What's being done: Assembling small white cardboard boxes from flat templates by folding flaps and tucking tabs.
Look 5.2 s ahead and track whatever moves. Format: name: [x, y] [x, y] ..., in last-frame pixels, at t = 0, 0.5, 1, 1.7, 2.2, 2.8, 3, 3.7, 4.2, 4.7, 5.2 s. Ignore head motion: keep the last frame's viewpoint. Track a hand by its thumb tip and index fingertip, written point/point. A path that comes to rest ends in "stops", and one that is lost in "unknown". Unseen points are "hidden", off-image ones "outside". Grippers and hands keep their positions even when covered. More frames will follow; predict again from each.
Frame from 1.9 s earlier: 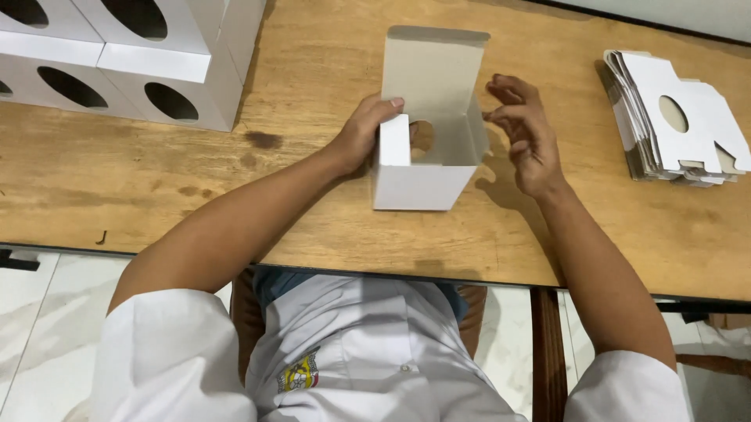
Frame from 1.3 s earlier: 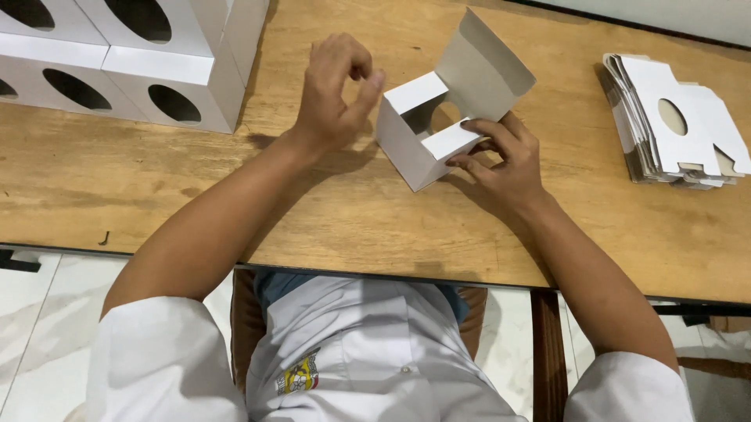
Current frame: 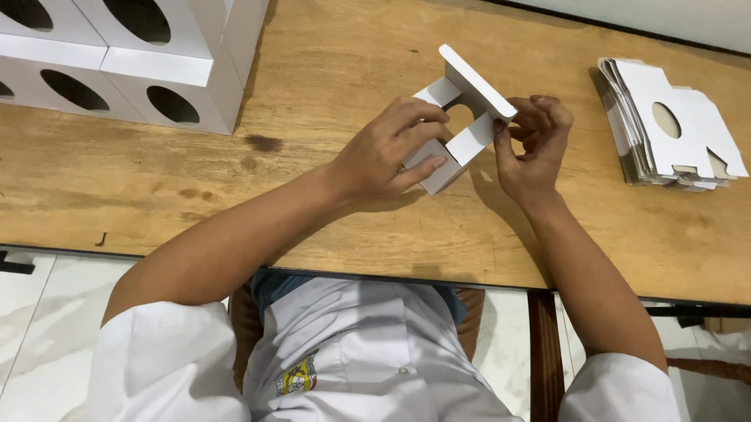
white cardboard box with oval window: [452, 131] [439, 143] [432, 148] [425, 150] [440, 122] [442, 129] [426, 141] [165, 166] outside outside outside
left hand: [444, 160]/[450, 134] [427, 170]/[419, 90] [430, 182]/[427, 104] [402, 126]/[425, 99] [421, 128]/[421, 104] [423, 132]/[422, 129] [404, 147]/[405, 139] [145, 182]/[163, 172] outside outside [110, 143]/[95, 127]
right hand: [503, 124]/[535, 106] [497, 150]/[469, 141] [455, 160]/[451, 147] [435, 188]/[419, 150] [500, 132]/[477, 119] [466, 154]/[464, 113] [458, 173]/[451, 133] [225, 203]/[207, 161] outside unknown

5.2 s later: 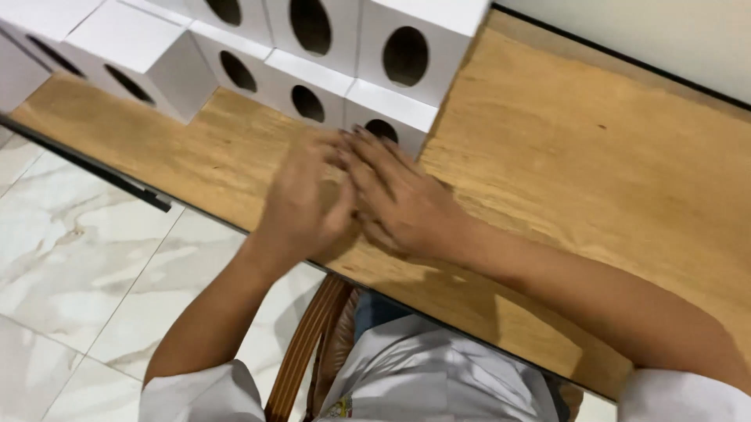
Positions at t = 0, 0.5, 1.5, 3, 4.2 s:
white cardboard box with oval window: outside outside [709, 193] [646, 246] [703, 208]
left hand: [351, 176]/[348, 162] [702, 340]/[727, 316] [654, 239]/[640, 133] [633, 279]/[614, 269] [619, 235]/[629, 166]
right hand: [347, 214]/[338, 158] [722, 319]/[737, 302] [672, 277]/[724, 226] [639, 257]/[646, 258] [738, 237]/outside

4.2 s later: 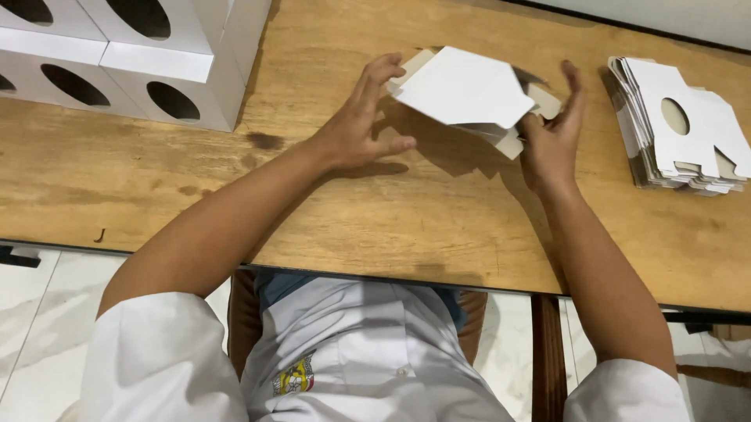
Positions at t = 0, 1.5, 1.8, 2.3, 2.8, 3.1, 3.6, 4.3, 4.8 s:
white cardboard box with oval window: [467, 94] [438, 100] [447, 94] [439, 94] [445, 105] [442, 108] [454, 115] [444, 122] [470, 90]
left hand: [414, 139]/[405, 73] [392, 101]/[404, 109] [423, 175]/[429, 102] [411, 108]/[408, 83] [417, 131]/[421, 93] [394, 122]/[420, 92] [429, 130]/[437, 109] [412, 120]/[403, 121] [435, 130]/[410, 89]
right hand: [520, 116]/[558, 71] [467, 157]/[477, 121] [464, 138]/[492, 101] [475, 123]/[476, 116] [490, 121]/[497, 110] [493, 155]/[484, 118] [479, 140]/[489, 111] [465, 150]/[470, 152] [511, 114]/[506, 93]

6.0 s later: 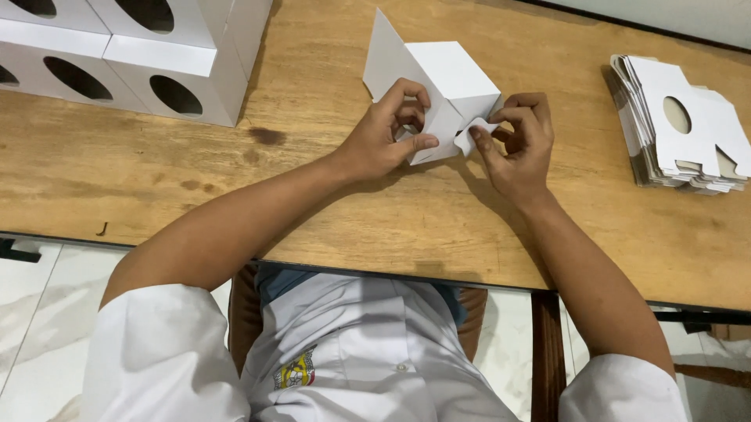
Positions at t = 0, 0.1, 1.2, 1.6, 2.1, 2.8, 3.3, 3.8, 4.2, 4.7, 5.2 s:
white cardboard box with oval window: [446, 96] [446, 96] [448, 96] [440, 87] [455, 91] [448, 97] [434, 105] [425, 136] [415, 152] [432, 123] [422, 114]
left hand: [439, 143]/[430, 107] [438, 142]/[429, 106] [444, 153]/[431, 121] [436, 151]/[429, 126] [435, 148]/[429, 123] [440, 160]/[407, 148] [439, 146]/[405, 148] [387, 89]/[379, 109] [403, 86]/[395, 99] [432, 138]/[406, 115] [439, 153]/[423, 146]
right hand: [472, 126]/[490, 119] [471, 128]/[493, 117] [477, 124]/[496, 121] [479, 121]/[481, 116] [468, 126]/[491, 86] [474, 139]/[501, 102] [461, 133]/[460, 134] [502, 125]/[503, 94] [457, 156]/[455, 133] [459, 138]/[467, 131] [460, 129]/[458, 133]

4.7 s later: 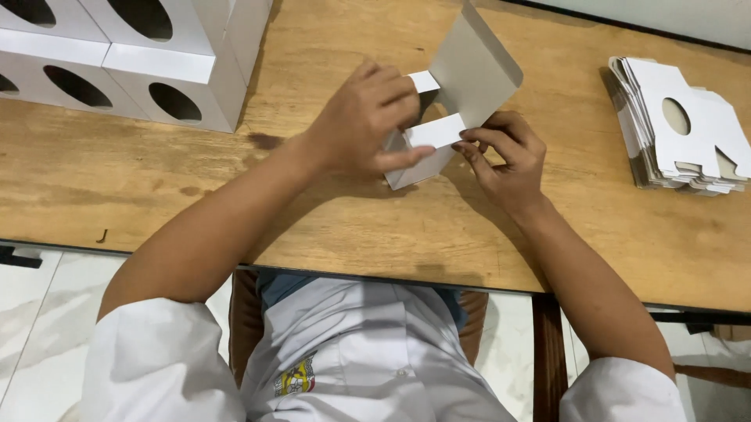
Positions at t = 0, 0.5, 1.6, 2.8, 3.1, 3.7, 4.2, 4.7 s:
white cardboard box with oval window: [432, 127] [422, 117] [426, 142] [432, 154] [434, 154] [429, 152] [443, 146] [431, 129]
left hand: [431, 141]/[405, 119] [439, 156]/[423, 150] [412, 142]/[416, 53] [422, 165]/[436, 104] [424, 176]/[438, 102] [419, 146]/[441, 117] [424, 133]/[422, 116] [426, 145]/[422, 130]
right hand: [459, 141]/[467, 134] [459, 132]/[458, 136] [486, 124]/[489, 106] [457, 152]/[452, 139] [455, 160]/[446, 148] [446, 175]/[433, 162] [503, 134]/[480, 123] [465, 157]/[459, 132]

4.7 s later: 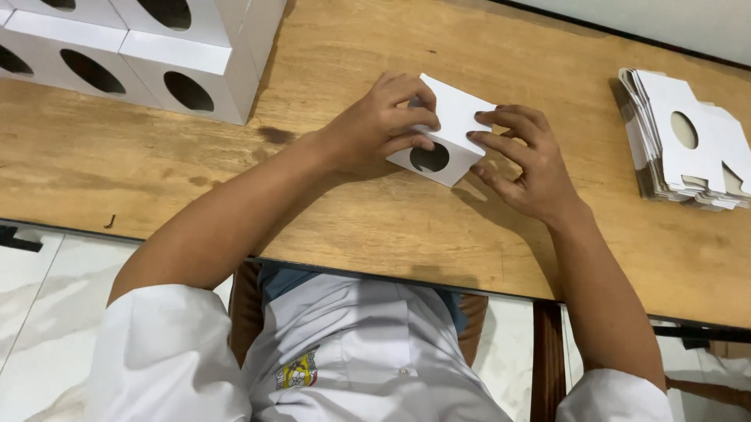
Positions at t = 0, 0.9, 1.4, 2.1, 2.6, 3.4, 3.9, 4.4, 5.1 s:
white cardboard box with oval window: [444, 131] [298, 144] [86, 133] outside [28, 92] stops
white cardboard box template with oval window: [693, 134] hidden hidden hidden hidden [691, 117] [680, 66] [418, 96] [426, 121]
left hand: [437, 146]/[433, 131] [265, 159]/[271, 168] [13, 160]/[31, 125] outside [241, 147]/[236, 111] [517, 232]/[558, 197] [471, 170]/[482, 133] [441, 153]/[438, 118] [447, 167]/[463, 149]
right hand: [475, 160]/[470, 136] [319, 185]/[304, 161] [104, 159]/[63, 138] [6, 80]/outside [233, 171]/[240, 133] [656, 131]/[685, 116] [643, 104]/[681, 64] [477, 157]/[470, 137] [463, 143]/[465, 150]

